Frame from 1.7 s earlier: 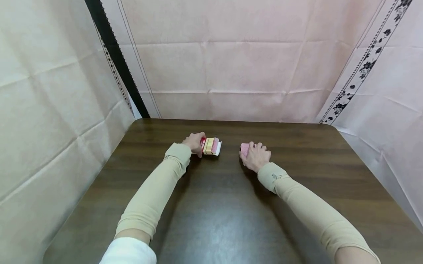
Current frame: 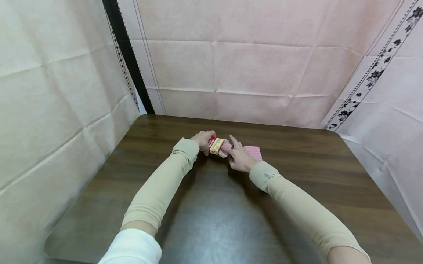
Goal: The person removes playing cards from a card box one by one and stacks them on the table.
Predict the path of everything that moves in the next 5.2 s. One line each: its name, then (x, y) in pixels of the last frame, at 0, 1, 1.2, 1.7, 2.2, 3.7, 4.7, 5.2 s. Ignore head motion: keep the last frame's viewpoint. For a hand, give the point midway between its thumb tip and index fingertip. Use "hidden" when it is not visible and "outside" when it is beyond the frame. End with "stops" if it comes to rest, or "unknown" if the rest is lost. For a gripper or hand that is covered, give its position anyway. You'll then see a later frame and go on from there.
pink-backed playing card: (225, 147) (241, 145) (249, 147) (249, 151) (256, 153) hidden hidden hidden
pink-backed playing card: hidden hidden hidden hidden hidden (245, 145) (249, 152) (256, 153)
right hand: (224, 154) (239, 149) (246, 150) (248, 151) (228, 150) (244, 149) (248, 154) (228, 149)

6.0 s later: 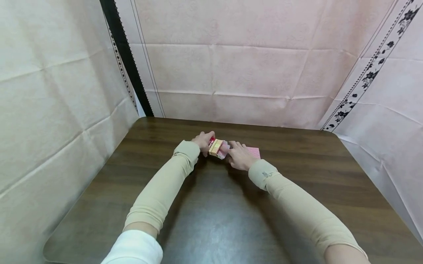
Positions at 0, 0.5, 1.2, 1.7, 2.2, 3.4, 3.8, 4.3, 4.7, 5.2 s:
pink-backed playing card: (224, 149) (223, 151) (245, 147) (247, 152) (255, 153) (255, 153) hidden hidden hidden hidden
pink-backed playing card: hidden hidden hidden hidden hidden (223, 151) (244, 146) (248, 152) (254, 153) (254, 153)
right hand: (223, 154) (223, 154) (243, 149) (246, 152) (226, 152) (227, 157) (243, 149) (247, 153) (230, 152) (223, 158)

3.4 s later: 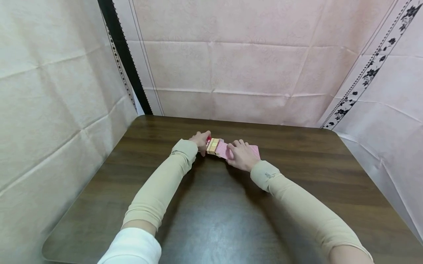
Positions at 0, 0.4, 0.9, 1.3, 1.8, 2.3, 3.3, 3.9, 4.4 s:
pink-backed playing card: (222, 150) (243, 145) (247, 150) (253, 152) (253, 152) (253, 152) hidden hidden hidden
pink-backed playing card: hidden hidden hidden hidden hidden (224, 151) (247, 148) (251, 152) (251, 152)
right hand: (226, 156) (242, 148) (246, 151) (230, 150) (222, 156) (219, 155) (246, 149) (242, 150) (223, 154)

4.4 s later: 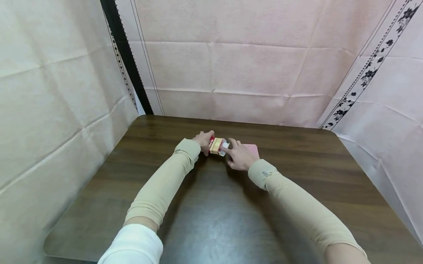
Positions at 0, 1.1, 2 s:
pink-backed playing card: hidden (223, 149) (246, 151)
right hand: (223, 153) (221, 153) (246, 152)

